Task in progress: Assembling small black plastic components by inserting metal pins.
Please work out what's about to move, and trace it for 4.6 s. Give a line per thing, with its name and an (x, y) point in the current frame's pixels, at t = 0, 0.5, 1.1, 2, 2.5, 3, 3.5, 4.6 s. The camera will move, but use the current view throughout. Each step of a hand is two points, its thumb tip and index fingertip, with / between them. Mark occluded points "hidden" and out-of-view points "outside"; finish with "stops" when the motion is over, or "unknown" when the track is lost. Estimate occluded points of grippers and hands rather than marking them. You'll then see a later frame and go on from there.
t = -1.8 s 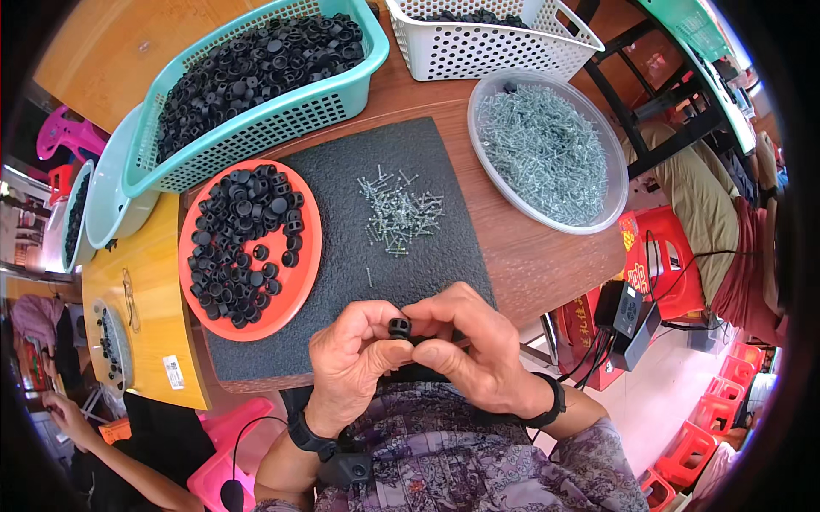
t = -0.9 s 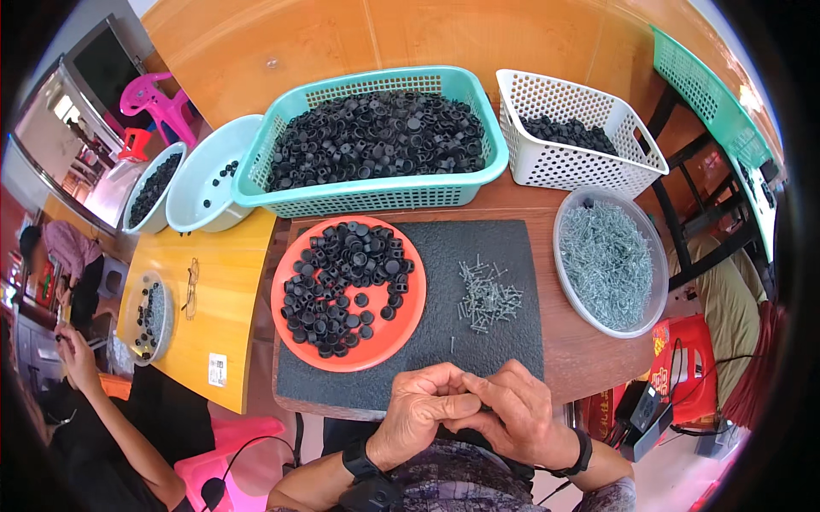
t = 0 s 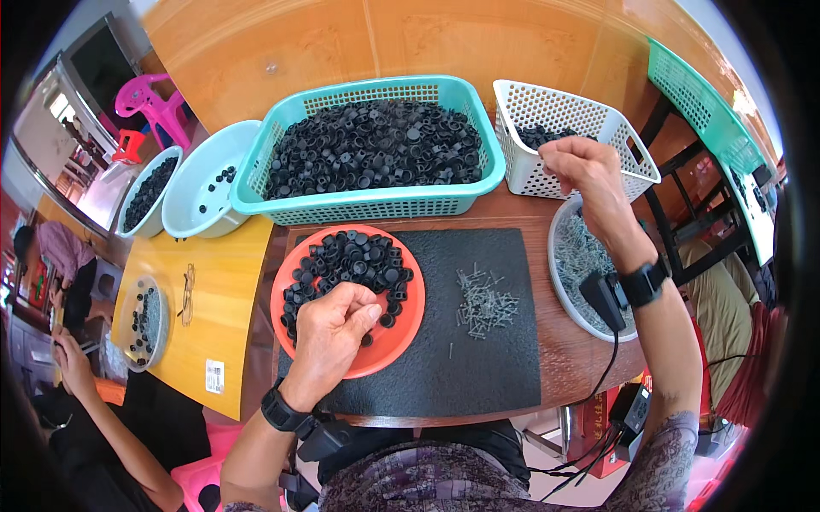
small black plastic insert: hidden hidden hidden hidden (376, 306) (439, 374) (445, 390) (422, 388)
left hand: (375, 310)/(373, 307) (376, 312)/(381, 290) (347, 305)/(349, 280) (372, 313)/(369, 296) (374, 315)/(364, 310) (441, 386)/(436, 362) (441, 398)/(440, 378) (419, 394)/(416, 380)
right hand: (555, 157)/(544, 161) (531, 125)/(535, 108) (571, 248)/(571, 242) (558, 315)/(556, 310) (556, 332)/(554, 325) (457, 384)/(457, 370) (457, 393)/(457, 386) (461, 362)/(455, 352)

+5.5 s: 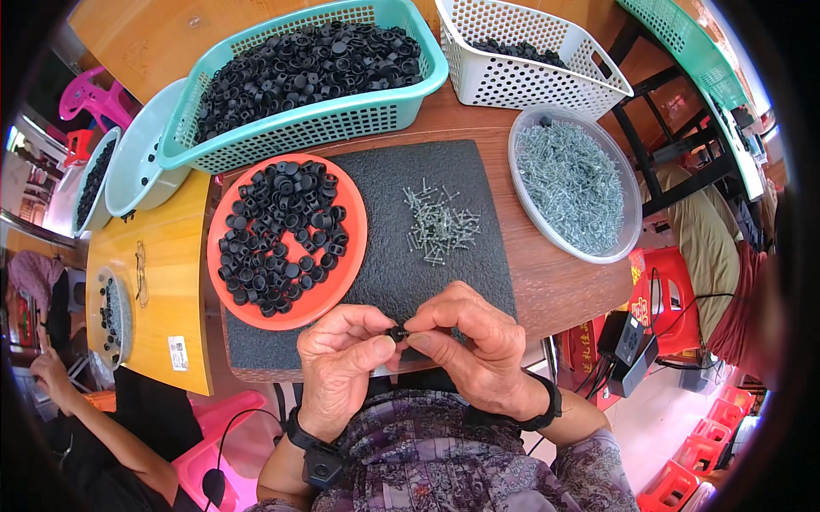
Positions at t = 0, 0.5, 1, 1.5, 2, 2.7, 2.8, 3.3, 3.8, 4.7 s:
small black plastic insert: (396, 334) (400, 335) (400, 332) (371, 334) (362, 332) (370, 312) (374, 315) (383, 321) (399, 329) (402, 334)
metal pin: (406, 333) (409, 332) (392, 332) (378, 331) (370, 330) (377, 308) (382, 311) (388, 319) hidden hidden
black plastic cap: hidden hidden hidden hidden hidden (403, 316) (406, 317) (414, 319) (416, 326) (417, 327)
left hand: (386, 342)/(385, 323) (392, 342)/(390, 322) (397, 338)/(398, 321) (363, 337)/(370, 322) (355, 340)/(365, 322) (365, 320)/(372, 306) (367, 322)/(374, 307) (370, 328)/(381, 312) (397, 337)/(389, 316) (404, 345)/(393, 325)
right hand: (415, 337)/(420, 326) (418, 335)/(421, 326) (414, 343)/(412, 327) (378, 279)/(358, 257) (355, 266)/(346, 260) (413, 329)/(413, 312) (416, 331)/(415, 308) (422, 334)/(419, 306) (428, 337)/(417, 306) (430, 335)/(420, 307)

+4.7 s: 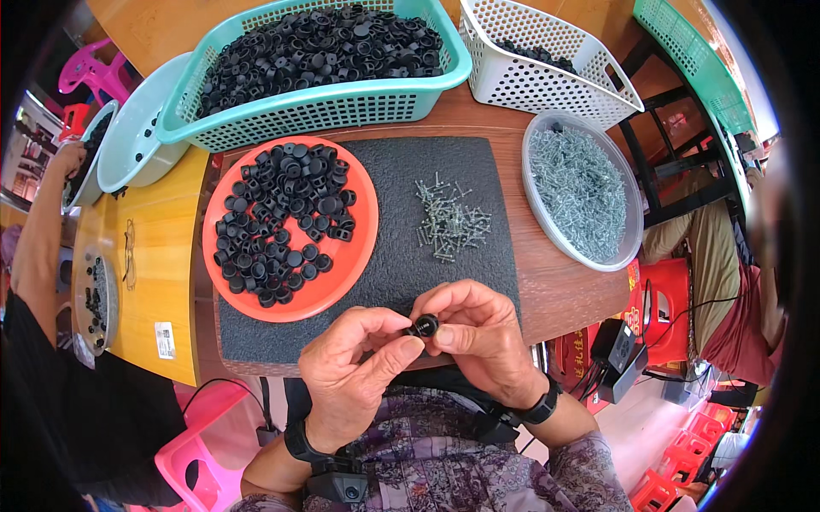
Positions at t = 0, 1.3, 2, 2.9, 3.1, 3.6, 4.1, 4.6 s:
black plastic cap: (427, 325) (423, 336) (423, 338) (416, 335) (412, 336) hidden hidden hidden
left hand: (414, 343)/(402, 322) (425, 352)/(414, 309) (427, 353)/(419, 323) (426, 348)/(402, 324) (425, 342)/(397, 323) (328, 288)/(313, 269) (284, 250)/(303, 236) (296, 239)/(311, 222)
right hand: (439, 333)/(430, 304) (432, 346)/(433, 327) (435, 345)/(437, 321) (413, 366)/(430, 316) (418, 361)/(432, 315) (543, 138)/(535, 131) (564, 95)/(568, 79) (568, 185)/(570, 177)

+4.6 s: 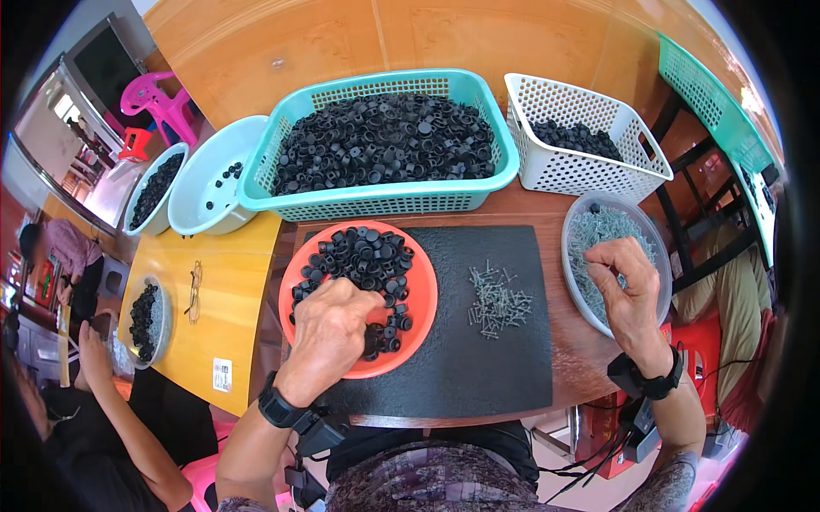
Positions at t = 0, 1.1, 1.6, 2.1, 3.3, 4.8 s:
small black plastic insert: hidden hidden (442, 353) hidden (450, 363) (451, 384)
left hand: (365, 309)/(379, 296) (397, 330)/(405, 315) (431, 360)/(437, 345) (467, 385)/(467, 374) (441, 372)/(448, 357) (458, 394)/(445, 379)
right hand: (598, 268)/(599, 261) (582, 313)/(582, 305) (499, 370)/(502, 353) (482, 367)/(476, 356) (491, 359)/(489, 355) (499, 340)/(503, 335)

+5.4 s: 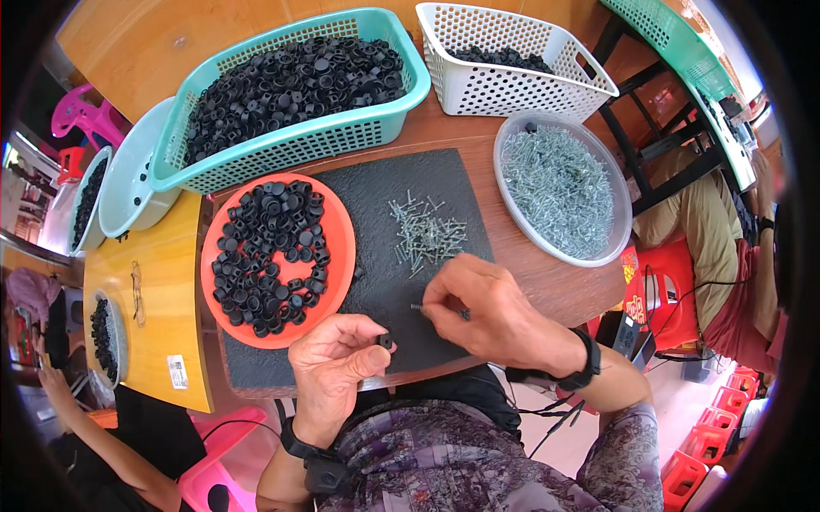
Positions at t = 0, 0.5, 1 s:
small black plastic insert: (384, 340) (396, 348) (401, 349)
metal pin: (416, 307) (406, 349) hidden
left hand: (388, 350)/(377, 329) (406, 363)/(387, 336) (399, 354)/(390, 338)
right hand: (436, 310)/(442, 304) (429, 353)/(431, 345) (420, 347)/(427, 345)

